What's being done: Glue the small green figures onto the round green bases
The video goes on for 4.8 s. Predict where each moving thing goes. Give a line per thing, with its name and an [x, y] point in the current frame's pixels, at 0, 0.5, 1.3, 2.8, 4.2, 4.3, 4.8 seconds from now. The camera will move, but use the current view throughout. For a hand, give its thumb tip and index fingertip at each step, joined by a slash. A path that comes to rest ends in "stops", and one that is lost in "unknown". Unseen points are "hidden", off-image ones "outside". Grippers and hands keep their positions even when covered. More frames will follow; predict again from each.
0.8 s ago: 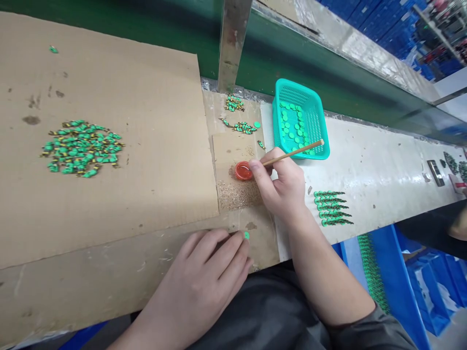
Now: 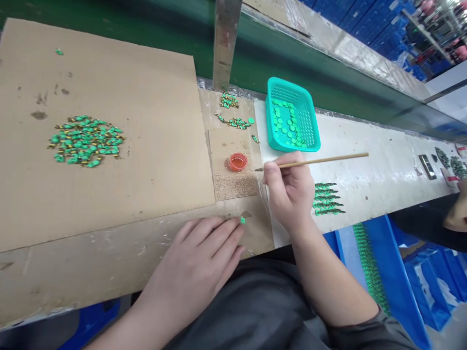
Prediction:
thin wooden glue brush: [312, 161] [307, 212] [302, 207] [299, 217] [272, 127] [277, 130] [301, 216]
right hand: [268, 163]/[267, 176] [258, 207]/[260, 219] [261, 201]/[261, 207] [262, 213]/[259, 216] [238, 145]/[254, 162] [240, 148]/[255, 164] [250, 218]/[254, 230]

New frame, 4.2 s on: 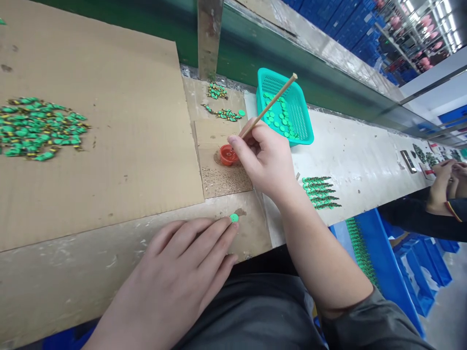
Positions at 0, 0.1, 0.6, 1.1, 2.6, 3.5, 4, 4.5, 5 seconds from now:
thin wooden glue brush: [264, 112] [270, 114] [300, 209] [294, 212] [304, 202] [281, 268] [310, 250] [322, 257] [334, 243]
right hand: [227, 133]/[246, 153] [229, 135]/[247, 155] [243, 215]/[248, 228] [240, 217]/[244, 230] [249, 207]/[252, 219] [257, 244]/[242, 237] [276, 237]/[260, 248] [282, 239]/[266, 252] [262, 294]/[266, 247]

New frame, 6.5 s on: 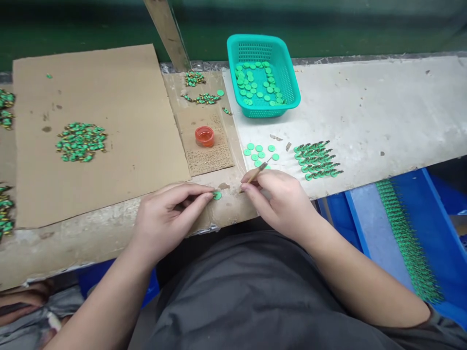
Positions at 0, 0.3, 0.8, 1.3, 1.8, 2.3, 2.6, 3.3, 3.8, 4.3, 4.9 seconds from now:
thin wooden glue brush: [257, 173] [260, 183] [260, 173] [240, 172] [235, 172] [228, 160] [234, 161] [250, 174] [232, 181] [250, 177] [252, 188]
right hand: [243, 184]/[244, 194] [241, 189]/[243, 197] [229, 189]/[236, 199] [209, 191]/[220, 197] [210, 188]/[221, 199] [207, 185]/[217, 196] [210, 181]/[226, 194] [215, 191]/[222, 207] [204, 197]/[213, 205] [219, 191]/[225, 204] [219, 198]/[225, 208]

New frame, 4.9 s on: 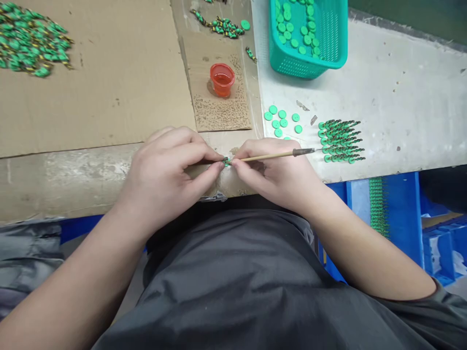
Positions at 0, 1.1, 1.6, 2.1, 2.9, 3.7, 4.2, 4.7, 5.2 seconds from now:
thin wooden glue brush: [274, 156] [307, 160] [305, 174] [307, 178] [363, 210] [429, 159] [401, 121] [334, 22] outside
round green base: [227, 162] [225, 162] [243, 166] [259, 163] [318, 118] [316, 117] stops
small green and gold figure: [225, 160] [224, 159] [240, 145] [261, 143] [329, 109] [325, 111] stops
left hand: [219, 161]/[218, 164] [224, 162]/[223, 159] [255, 123]/[238, 155] [280, 124]/[246, 156] [332, 101]/[319, 107] [286, 128]/[281, 132] [226, 152]/[230, 146] [217, 160]/[229, 152] [210, 172]/[225, 171]
right hand: [233, 160]/[236, 175] [266, 162]/[264, 173] [271, 173]/[265, 179] [270, 176]/[265, 186] [344, 210]/[343, 224] [423, 191]/[416, 168] [426, 105]/[354, 118] [276, 17]/[273, 24] [200, 11]/[224, 62]

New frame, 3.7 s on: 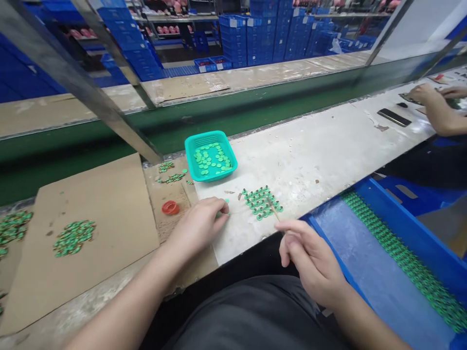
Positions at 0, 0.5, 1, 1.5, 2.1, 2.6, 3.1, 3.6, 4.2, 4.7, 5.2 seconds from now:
thin wooden glue brush: [277, 216] [230, 217] [189, 192] [162, 183] [161, 184] [198, 231] [193, 245] [190, 246] [193, 242] [187, 240] [165, 184]
left hand: [220, 215]/[220, 218] [177, 257]/[182, 249] [170, 266]/[179, 256] [168, 277]/[183, 268] [169, 278]/[184, 271] [178, 288]/[182, 264] [182, 293]/[189, 272] [182, 292]/[189, 271] [182, 291]/[187, 271] [182, 290]/[186, 268] [177, 287]/[183, 264]
right hand: [286, 237]/[271, 225] [229, 211]/[218, 219] [169, 199]/[172, 198] [145, 205]/[165, 209] [148, 205]/[162, 211] [180, 250]/[180, 252] [176, 256]/[176, 261] [177, 256]/[173, 261] [178, 255]/[174, 261] [178, 251]/[174, 256] [158, 204]/[168, 211]

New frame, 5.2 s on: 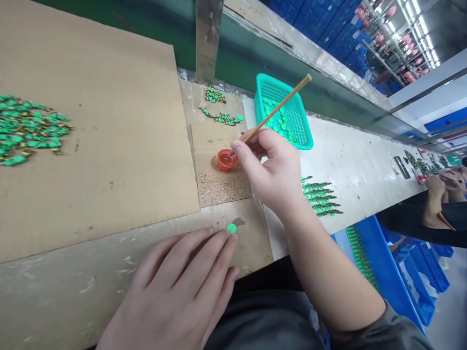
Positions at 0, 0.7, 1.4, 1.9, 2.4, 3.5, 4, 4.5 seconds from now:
thin wooden glue brush: [270, 116] [289, 123] [284, 164] [293, 217] [291, 218] [293, 230] [296, 264] [299, 299]
round green base: [232, 228] [232, 227] [232, 229] [233, 228] [233, 228] [233, 228] [235, 231] [241, 248]
left hand: [229, 273]/[237, 241] [231, 271]/[237, 239] [231, 269]/[236, 239] [230, 270]/[235, 246] [232, 267]/[236, 245] [231, 269]/[234, 245] [232, 267]/[240, 241] [226, 275]/[242, 257]
right hand: [232, 141]/[244, 159] [239, 148]/[245, 165] [243, 179]/[245, 191] [241, 226]/[246, 236] [240, 227]/[245, 239] [240, 230]/[243, 242] [276, 231]/[268, 231] [263, 261]/[250, 263]

